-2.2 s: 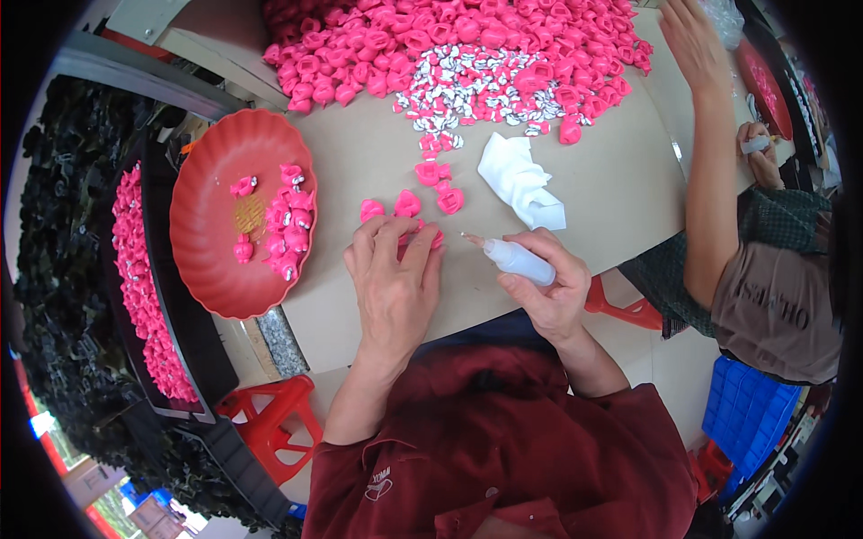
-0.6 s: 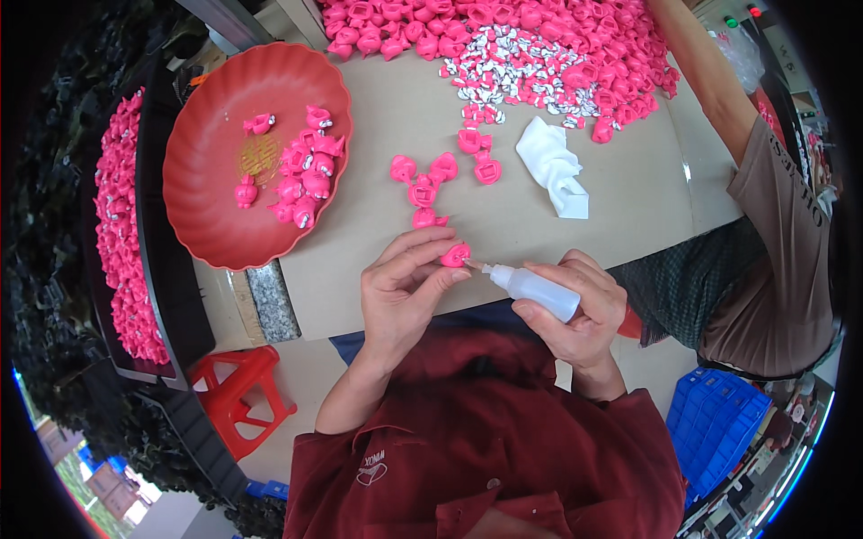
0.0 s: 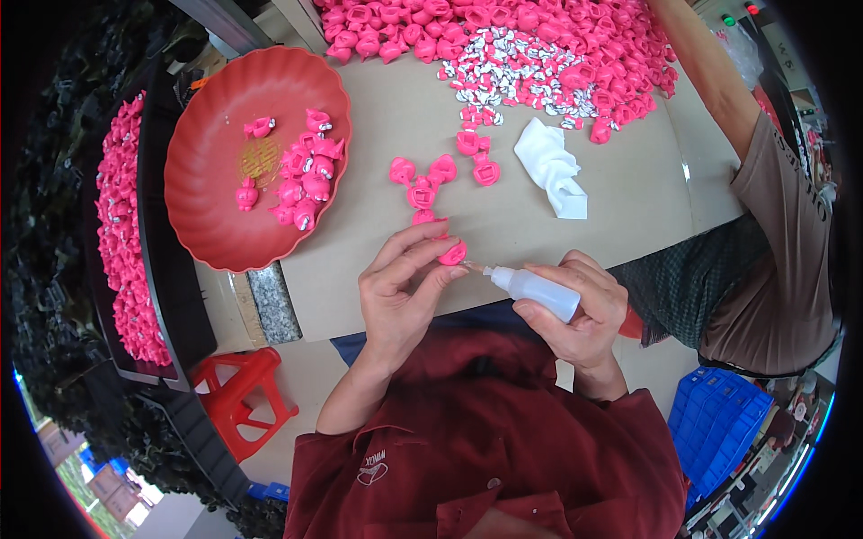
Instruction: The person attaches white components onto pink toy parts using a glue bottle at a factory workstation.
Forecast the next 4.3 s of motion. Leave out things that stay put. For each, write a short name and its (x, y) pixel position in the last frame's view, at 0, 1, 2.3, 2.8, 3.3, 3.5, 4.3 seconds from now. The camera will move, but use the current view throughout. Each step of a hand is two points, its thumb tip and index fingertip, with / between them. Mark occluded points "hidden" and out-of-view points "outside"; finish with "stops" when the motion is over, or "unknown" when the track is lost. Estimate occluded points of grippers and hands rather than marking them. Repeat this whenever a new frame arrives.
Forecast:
translucent glue bottle: (541, 291) (542, 285) (494, 205) stops
pink toy part: (453, 252) (456, 254) (444, 264) (458, 271) (476, 269) (479, 271) (492, 275)
left hand: (451, 267)/(452, 240) (458, 271)/(455, 240) (448, 278)/(445, 249) (461, 284)/(462, 256) (477, 282)/(470, 248) (480, 283)/(476, 254) (479, 282)/(498, 260)
right hand: (520, 304)/(534, 268) (518, 295)/(536, 263) (485, 218)/(497, 189) (572, 129)/(568, 120) (515, 267)/(510, 256) (507, 277)/(502, 263) (506, 280)/(499, 268)

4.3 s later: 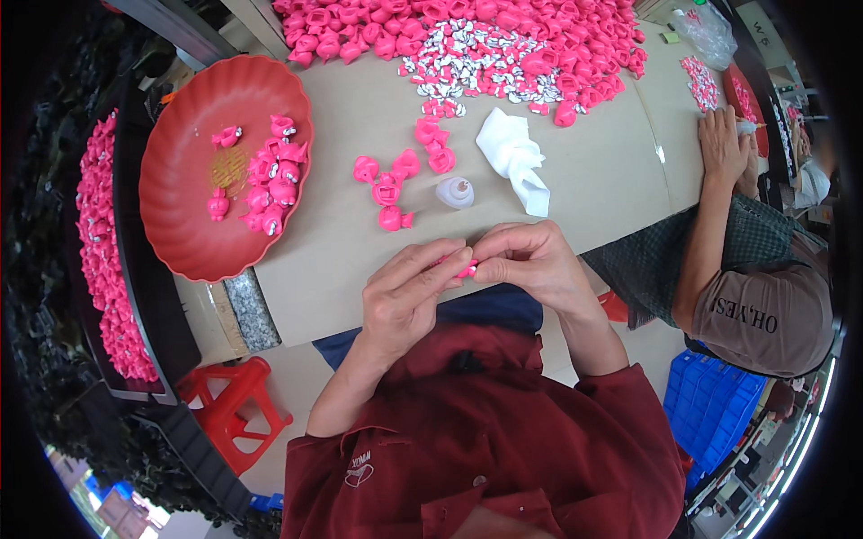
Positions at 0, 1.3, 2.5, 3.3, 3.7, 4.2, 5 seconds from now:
pink toy part: (462, 267) (460, 265) (457, 266) (457, 263) (457, 263) (453, 258) (436, 259)
left hand: (451, 275)/(467, 251) (446, 264)/(465, 244) (431, 268)/(463, 246) (433, 265)/(465, 244) (434, 266)/(464, 243) (444, 263)/(457, 235) (458, 280)/(441, 231)
right hand: (478, 271)/(469, 259) (473, 259)/(467, 255) (469, 266)/(463, 259) (469, 262)/(463, 255) (468, 262)/(462, 255) (467, 263)/(459, 251) (466, 271)/(450, 264)

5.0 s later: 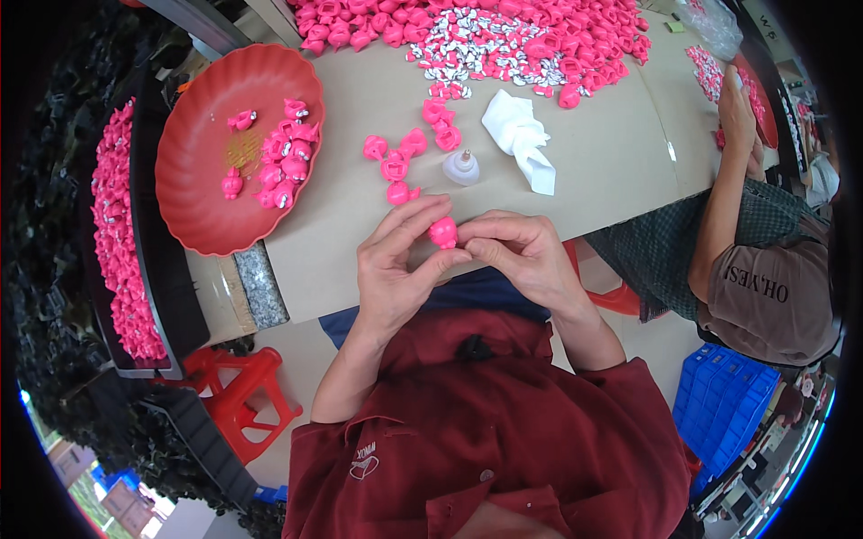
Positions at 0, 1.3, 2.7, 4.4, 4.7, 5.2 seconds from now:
translucent glue bottle: (461, 167) (520, 158) (516, 162) (500, 249) stops
pink toy part: (444, 233) (374, 221) (292, 170) stops
pink toy part: (401, 194) (401, 194) (401, 194) (417, 221) stops
left hand: (466, 253)/(449, 204) (390, 230)/(372, 196) (390, 206)/(367, 177) (423, 230)/(419, 200) stops
right hand: (473, 243)/(457, 236) (512, 171)/(523, 146) (509, 174)/(520, 154) (477, 263)/(487, 219) stops

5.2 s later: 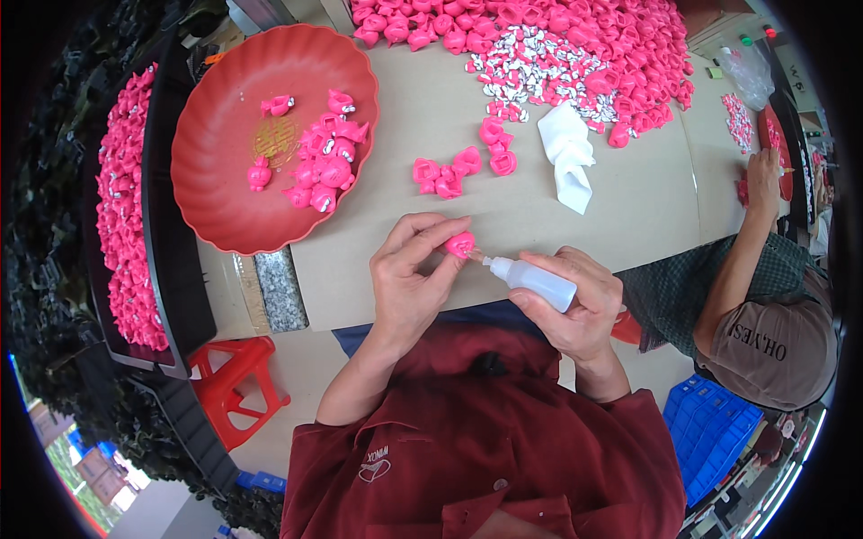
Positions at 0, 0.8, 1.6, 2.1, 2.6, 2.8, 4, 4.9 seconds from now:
translucent glue bottle: (538, 283) (543, 282) (556, 274) (503, 201) stops
pink toy part: (460, 245) (456, 245) (461, 242) (459, 254) (480, 266) (481, 263) (492, 271) (504, 267)
left hand: (458, 248)/(464, 221) (457, 246)/(457, 223) (464, 252)/(462, 218) (462, 263)/(459, 228) (481, 274)/(476, 245) (481, 273)/(477, 246) (490, 279)/(495, 249) (484, 282)/(501, 257)
right hand: (513, 292)/(531, 255) (519, 288)/(536, 254) (529, 282)/(545, 246) (495, 218)/(505, 185) (603, 131)/(603, 123) (599, 149)/(600, 139) (513, 279)/(507, 257) (509, 282)/(516, 248)

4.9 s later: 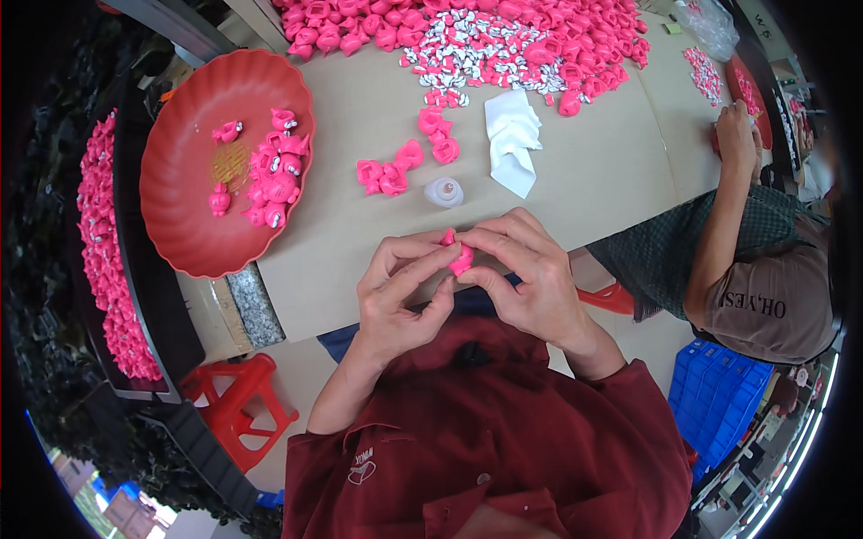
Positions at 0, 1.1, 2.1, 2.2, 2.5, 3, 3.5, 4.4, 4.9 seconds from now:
pink toy part: (460, 257) (457, 249) (456, 274) (456, 273) (453, 274) (446, 267) stops
left hand: (446, 274)/(456, 247) (443, 268)/(454, 239) (454, 278)/(453, 265) (453, 277)/(452, 265) (449, 277)/(448, 267) (439, 277)/(433, 254) (444, 282)/(439, 235) (442, 286)/(441, 251) (446, 286)/(444, 251)
right hand: (469, 272)/(470, 237) (467, 264)/(463, 231) (464, 287)/(459, 255) (463, 286)/(458, 254) (462, 288)/(459, 255) (465, 278)/(458, 246) (466, 260)/(454, 241) (463, 217)/(469, 177) (439, 219)/(447, 166)

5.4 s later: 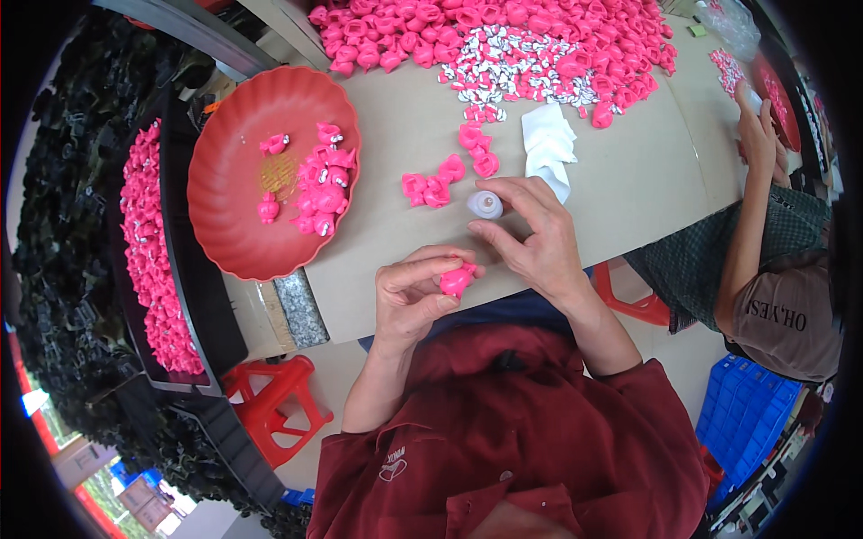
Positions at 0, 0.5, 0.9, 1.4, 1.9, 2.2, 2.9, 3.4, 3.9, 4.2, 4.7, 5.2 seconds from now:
translucent glue bottle: (484, 205) (484, 205) (484, 204) (500, 202) (528, 198) (527, 199) (526, 198) (534, 201) (507, 217) (539, 243) (546, 275) (538, 271)
pink toy part: (457, 280) (477, 274) (481, 276) (469, 274) (464, 276) (463, 269) (356, 222) (284, 192) stops
pink toy part: (436, 193) (436, 193) (436, 193) (436, 193) (436, 193) (436, 193) (436, 193) (455, 219) (475, 248) (459, 246) stops
left hand: (453, 305)/(454, 260) (483, 295)/(481, 259) (489, 292)/(486, 259) (478, 296)/(473, 258) (470, 301)/(467, 258) (465, 292)/(466, 236) (344, 206)/(317, 173) (442, 223)/(441, 211) (482, 261)/(474, 231) (469, 263)/(462, 230) stops
right hand: (482, 225)/(486, 183) (479, 224)/(484, 184) (478, 224)/(484, 185) (493, 221)/(498, 187) (522, 212)/(528, 181) (520, 213)/(526, 184) (518, 213)/(525, 182) (524, 216)/(531, 186) (492, 230)/(503, 191) (524, 255)/(531, 215) (524, 288)/(533, 246) (518, 281)/(528, 244)

